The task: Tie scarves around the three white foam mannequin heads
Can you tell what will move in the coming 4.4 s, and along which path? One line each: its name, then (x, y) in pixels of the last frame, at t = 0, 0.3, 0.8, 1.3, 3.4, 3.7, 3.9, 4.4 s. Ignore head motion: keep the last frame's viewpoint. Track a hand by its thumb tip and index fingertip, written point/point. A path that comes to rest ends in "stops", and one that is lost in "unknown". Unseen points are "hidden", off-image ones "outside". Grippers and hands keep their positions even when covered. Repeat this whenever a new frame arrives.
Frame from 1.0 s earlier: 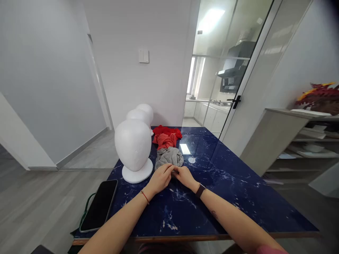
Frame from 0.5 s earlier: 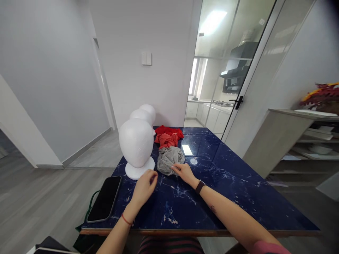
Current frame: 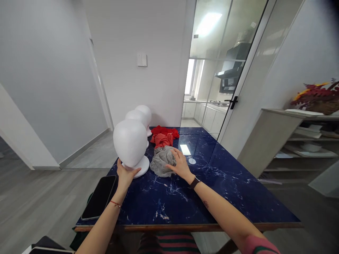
white foam mannequin head: (131, 145) (131, 146) (160, 136) (160, 140) stops
gray scarf: (163, 161) (164, 160) (203, 155) (212, 156) (191, 181) (185, 187) (180, 184) (181, 182)
left hand: (139, 168)/(121, 158) (139, 163)/(123, 155) (165, 156)/(155, 144) (165, 159)/(155, 148) (142, 205)/(156, 190) (167, 205)/(176, 197) (143, 194)/(146, 195) unknown
right hand: (167, 165)/(169, 151) (158, 169)/(154, 158) (211, 161)/(204, 156) (202, 155)/(202, 156) (240, 143)/(245, 146) (216, 182)/(214, 176) (231, 168)/(228, 168) (238, 169)/(234, 160)

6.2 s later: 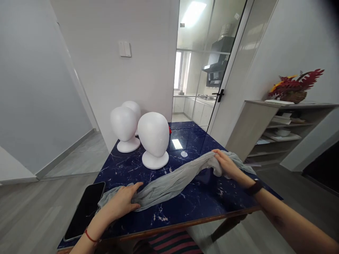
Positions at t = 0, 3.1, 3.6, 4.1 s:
gray scarf: (177, 179) (180, 148) (192, 155) (194, 155)
left hand: (137, 203)/(144, 187) (136, 145)/(135, 142) (148, 155)/(149, 153) (143, 164)/(143, 162)
right hand: (213, 154)/(210, 155) (172, 125)/(170, 123) (162, 145)/(161, 144) (174, 151)/(171, 147)

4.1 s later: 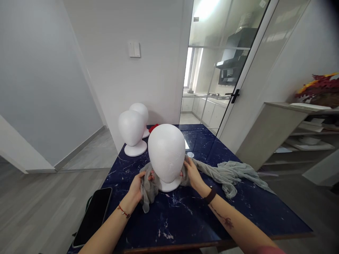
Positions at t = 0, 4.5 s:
gray scarf: (204, 169) (195, 163)
right hand: (182, 161)/(179, 155) (181, 127)/(182, 129)

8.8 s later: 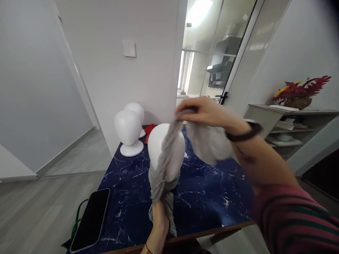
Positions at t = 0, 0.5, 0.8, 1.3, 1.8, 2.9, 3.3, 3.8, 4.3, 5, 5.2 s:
gray scarf: (160, 176) (160, 185) (162, 186) (167, 200) (163, 209) (163, 198) (163, 194) (163, 196) (167, 198) stops
left hand: (157, 189)/(159, 188) (168, 189)/(159, 184) (167, 189)/(159, 183) (163, 195)/(148, 183) (152, 206)/(161, 199) (146, 207)/(148, 202) (153, 209)/(149, 202) (158, 195)/(159, 185) (163, 177)/(158, 185) (150, 197)/(149, 194) (159, 198)/(156, 190)
right hand: (182, 115)/(175, 113) (173, 128)/(174, 129) (203, 165)/(202, 166) (171, 198)/(166, 194) (168, 205)/(165, 206) (173, 217)/(165, 193) (173, 196)/(169, 188) (170, 192)/(167, 188) (168, 190)/(164, 184) (170, 188)/(172, 202) (172, 187)/(170, 205)

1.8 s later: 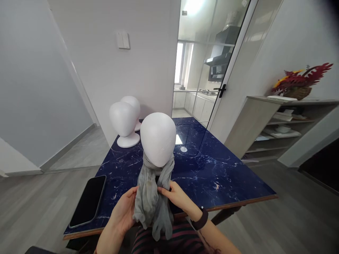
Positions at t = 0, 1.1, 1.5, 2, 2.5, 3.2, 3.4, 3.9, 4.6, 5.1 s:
gray scarf: (154, 190) (155, 181) (154, 178) (155, 179) (159, 181) (158, 180) (159, 181) (157, 180) (154, 173) (160, 183)
left hand: (144, 188)/(153, 183) (139, 189)/(141, 185) (144, 190)/(141, 184) (150, 178)/(151, 170) (155, 163)/(150, 170) (142, 180)/(142, 179) (151, 181)/(149, 175) (142, 184)/(137, 177) (134, 179)/(135, 179) (147, 180)/(146, 177)
right hand: (159, 187)/(156, 189) (163, 196)/(157, 177) (163, 179)/(161, 173) (162, 176)/(159, 174) (159, 174)/(156, 170) (162, 173)/(163, 185) (165, 173)/(161, 187) (160, 188)/(161, 181) (168, 172)/(171, 173) (172, 176)/(172, 177)

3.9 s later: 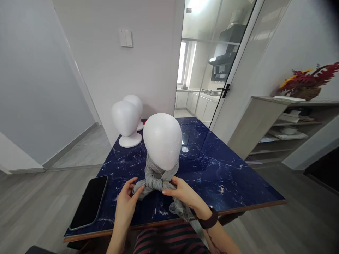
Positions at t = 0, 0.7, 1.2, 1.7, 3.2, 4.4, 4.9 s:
white foam mannequin head: (162, 143) (162, 143) (162, 143) (162, 143) (160, 142) (193, 106) (192, 105)
gray scarf: (159, 182) (157, 174) (163, 186) (164, 186) (161, 191) (192, 132) (191, 129)
left hand: (144, 186)/(139, 178) (136, 180)/(137, 180) (149, 182)/(148, 179) (165, 186)/(157, 183) (154, 175)/(153, 155) (165, 160)/(165, 153) (165, 161)/(165, 154)
right hand: (162, 191)/(163, 183) (171, 174)/(174, 175) (175, 179)/(175, 179) (178, 168)/(180, 150) (174, 158)/(171, 161) (200, 122)/(198, 123) unknown

